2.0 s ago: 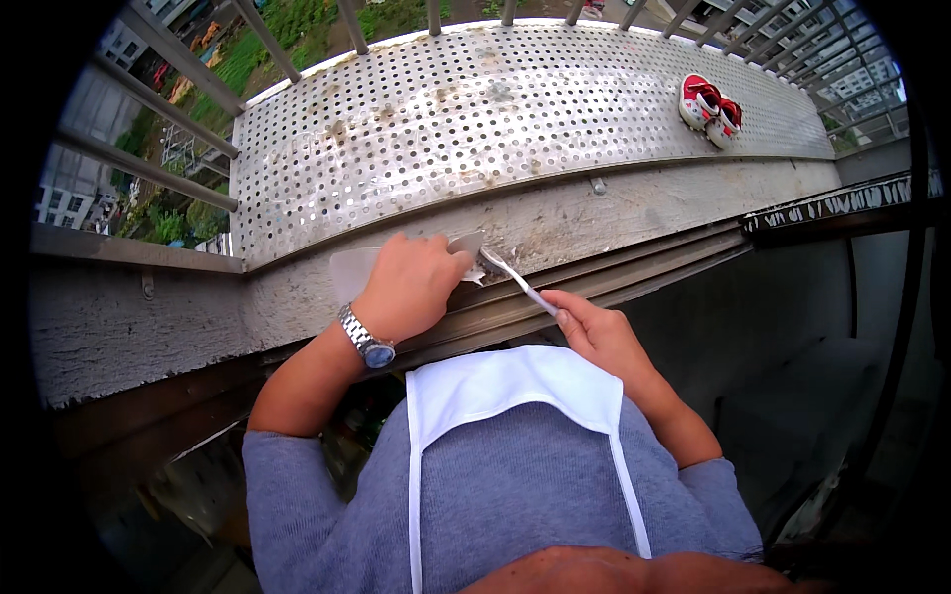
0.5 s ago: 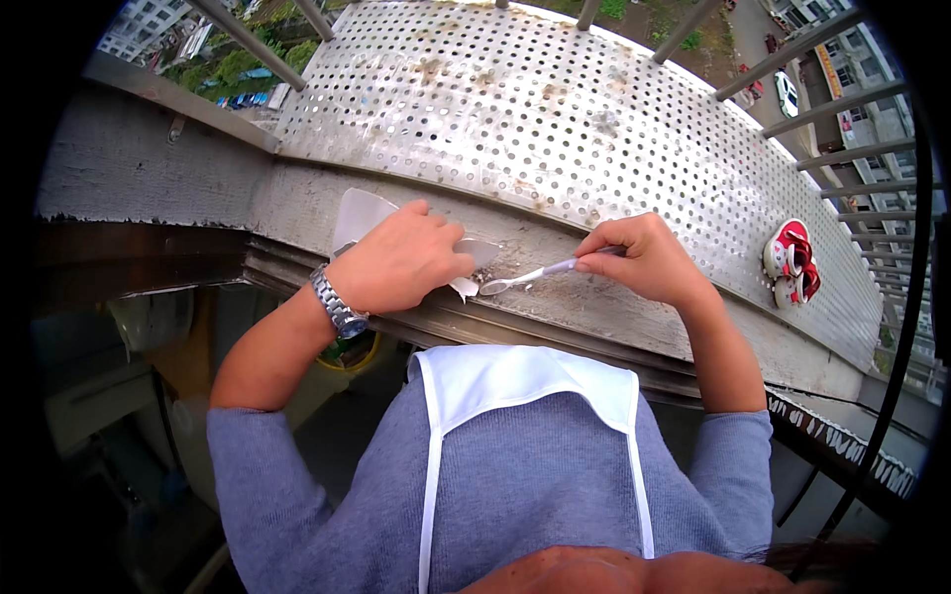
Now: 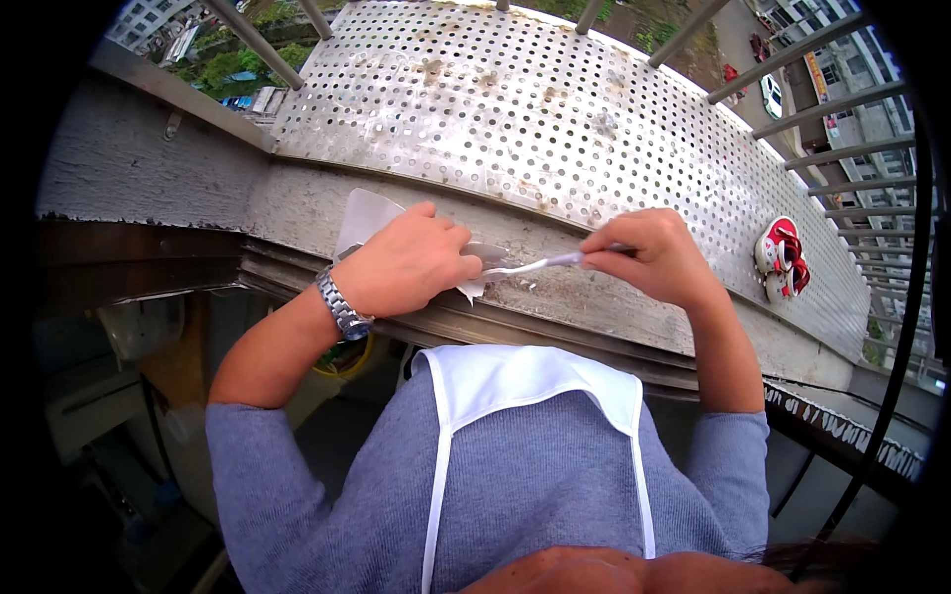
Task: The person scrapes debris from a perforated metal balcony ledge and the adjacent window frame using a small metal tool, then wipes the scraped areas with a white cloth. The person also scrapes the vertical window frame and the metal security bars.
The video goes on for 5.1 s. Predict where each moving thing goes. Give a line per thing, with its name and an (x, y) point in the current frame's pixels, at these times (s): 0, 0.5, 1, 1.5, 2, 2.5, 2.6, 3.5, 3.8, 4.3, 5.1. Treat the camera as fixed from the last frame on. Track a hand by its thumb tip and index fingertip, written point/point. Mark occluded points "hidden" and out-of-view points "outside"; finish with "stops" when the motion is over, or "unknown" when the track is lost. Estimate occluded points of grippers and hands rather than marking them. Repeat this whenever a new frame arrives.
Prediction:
white and lilac toothbrush: (541, 264) (560, 265) (612, 276) (549, 262) (615, 296) (532, 274) (541, 264) (535, 287) (513, 295) (577, 289) (559, 273)
folded white paper: (407, 247) (407, 247) (407, 248) (406, 249) (389, 234) (392, 239) (391, 239) (359, 224) (368, 226) (392, 232) (392, 230)
left hand: (449, 274)/(450, 276) (443, 272)/(444, 274) (447, 272)/(447, 275) (443, 274)/(445, 275) (429, 266)/(423, 266) (430, 272)/(422, 270) (430, 271)/(421, 269) (387, 241)/(392, 240) (394, 246)/(401, 246) (416, 249)/(428, 248) (412, 248)/(438, 236)
right hand: (592, 261)/(593, 251) (595, 261)/(595, 254) (640, 276)/(641, 267) (588, 260)/(591, 251) (644, 290)/(646, 281) (567, 276)/(571, 266) (581, 273)/(585, 263) (572, 295)/(572, 286) (556, 305)/(556, 294) (612, 303)/(613, 293) (595, 294)/(596, 288)

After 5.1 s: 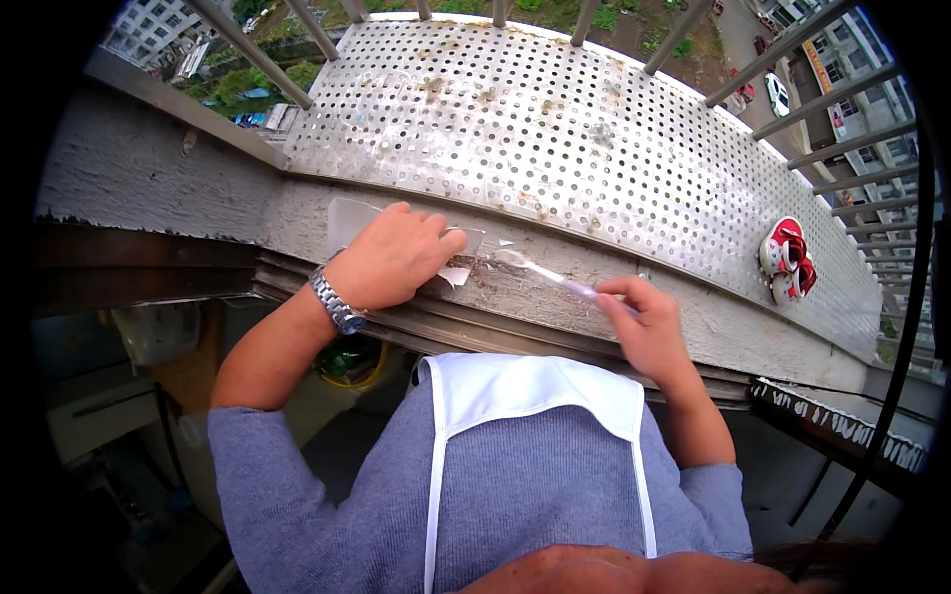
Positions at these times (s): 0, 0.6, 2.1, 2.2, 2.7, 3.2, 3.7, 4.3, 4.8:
white and lilac toothbrush: (562, 281) (537, 289) (554, 299) (560, 304) (518, 281) (546, 277) (571, 286) (489, 270) (509, 265)
folded white paper: (400, 242) (396, 238) (391, 241) (391, 241) (389, 243) (384, 244) (384, 243) (370, 242) (371, 236)
left hand: (419, 259)/(444, 247) (415, 252)/(443, 239) (408, 255)/(431, 243) (408, 255)/(432, 243) (422, 258)/(467, 230) (415, 254)/(465, 235) (414, 251)/(465, 234) (402, 248)/(451, 235) (399, 246)/(452, 221)
right hand: (597, 301)/(598, 295) (580, 299)/(579, 293) (595, 309)/(591, 298) (598, 308)/(594, 297) (560, 287)/(559, 282) (584, 285)/(584, 278) (611, 298)/(611, 291) (531, 279)/(532, 273) (552, 279)/(556, 273)

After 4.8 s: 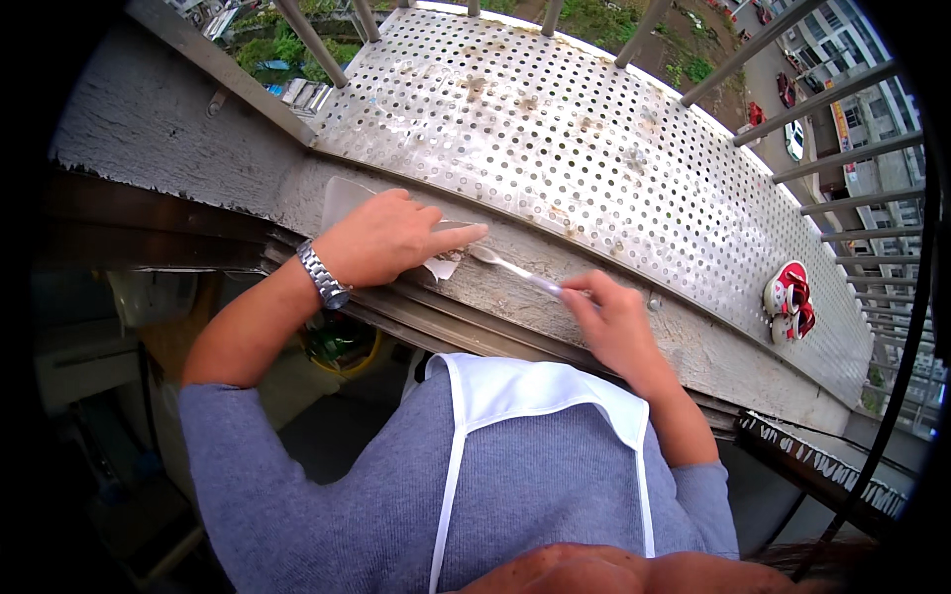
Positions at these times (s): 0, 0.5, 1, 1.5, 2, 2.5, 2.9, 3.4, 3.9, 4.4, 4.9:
white and lilac toothbrush: (529, 276) (576, 298) (508, 265) (471, 267) (496, 271) (577, 287) (513, 258) (458, 264) (485, 266) (559, 320) (493, 273)
folded white paper: (394, 229) (384, 225) (381, 223) (381, 222) (379, 222) (367, 219) stops
left hand: (421, 242)/(478, 225) (407, 236)/(466, 221) (403, 237)/(466, 218) (402, 238)/(463, 217) (411, 235)/(465, 218) (385, 235)/(447, 214) (386, 228)/(449, 205) (387, 227)/(449, 201) (388, 228)/(449, 203) (397, 232)/(449, 208) (396, 230)/(450, 209)
right hand: (570, 295)/(574, 289) (611, 312)/(612, 308) (550, 282)/(551, 277) (517, 283)/(518, 277) (540, 294)/(541, 288) (612, 307)/(612, 303) (556, 276)/(559, 270) (500, 278)/(503, 269) (529, 287)/(530, 282) (597, 326)/(595, 319) (541, 287)/(539, 281)

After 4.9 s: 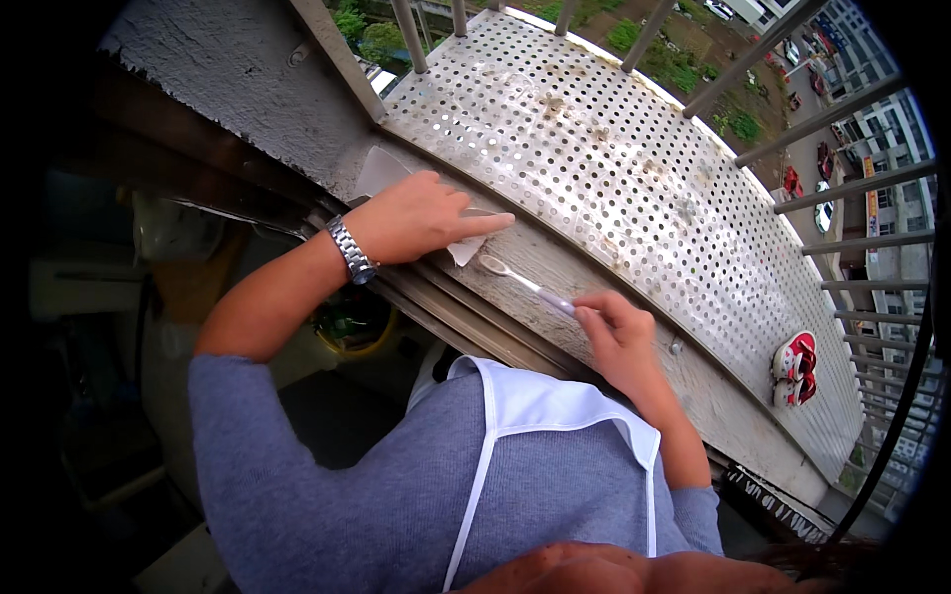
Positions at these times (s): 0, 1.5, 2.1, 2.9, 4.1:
white and lilac toothbrush: (536, 288) (576, 288) (589, 314) (539, 287) (593, 296)
right hand: (580, 312)/(578, 305) (603, 310)/(602, 308) (621, 336)/(621, 333) (574, 310)/(577, 305) (619, 320)/(621, 316)

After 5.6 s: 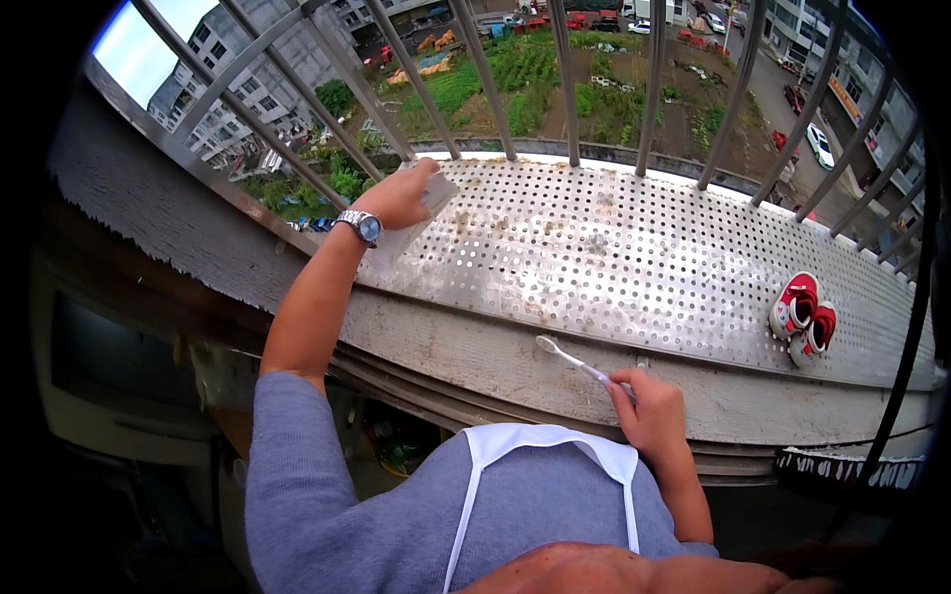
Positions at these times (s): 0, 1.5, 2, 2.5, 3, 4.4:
white and lilac toothbrush: (584, 367) (595, 365) (597, 364) (597, 367) (471, 229) (398, 225)
folded white paper: (428, 199) (388, 177) (388, 198) (403, 224) (422, 362) (414, 365)
left hand: (426, 214)/(434, 168) (367, 178)/(372, 169) (360, 193)/(367, 181) (383, 205)/(401, 197) (409, 333)/(417, 330) (410, 354)/(407, 354)
right hand: (611, 387)/(616, 381) (619, 385)/(624, 379) (624, 383)/(627, 379) (624, 386)/(630, 377) (489, 235)/(496, 229) (404, 220)/(409, 225)

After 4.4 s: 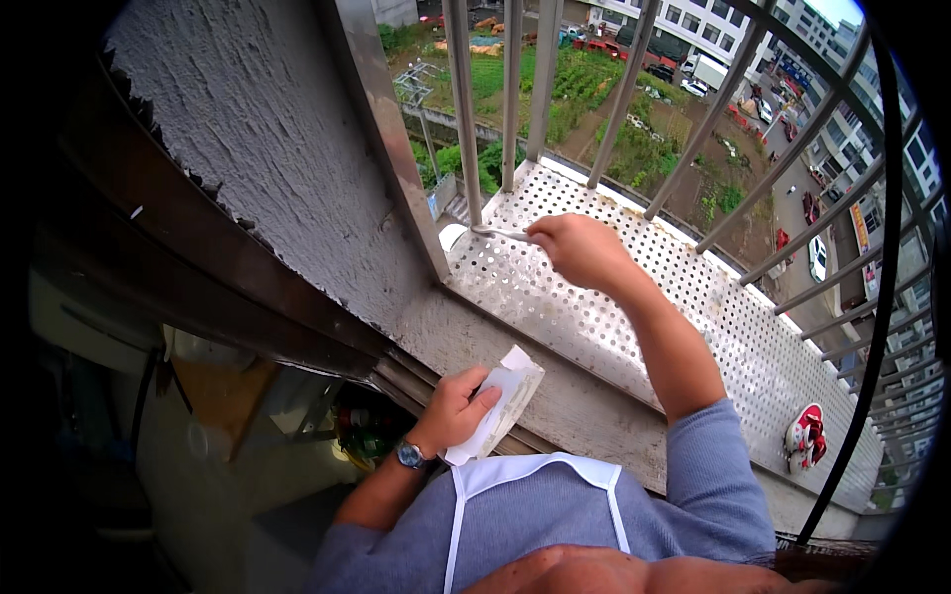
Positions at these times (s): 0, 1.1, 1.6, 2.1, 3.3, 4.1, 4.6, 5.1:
white and lilac toothbrush: (523, 238) (560, 201) (572, 186) (543, 182) (537, 162) (557, 164) (457, 68) (572, 96)
left hand: (498, 391)/(489, 388) (498, 389)/(490, 386) (501, 390)/(497, 385) (496, 391)/(491, 384) (501, 391)/(494, 387) (501, 383)/(498, 377) (500, 375)/(498, 368) (486, 372)/(483, 369)
right hand: (538, 238)/(532, 241) (565, 219)/(567, 215) (575, 194)/(576, 184) (546, 197)/(546, 188) (558, 204)/(548, 175) (570, 195)/(567, 179) (493, 137)/(476, 99) (595, 135)/(580, 117)

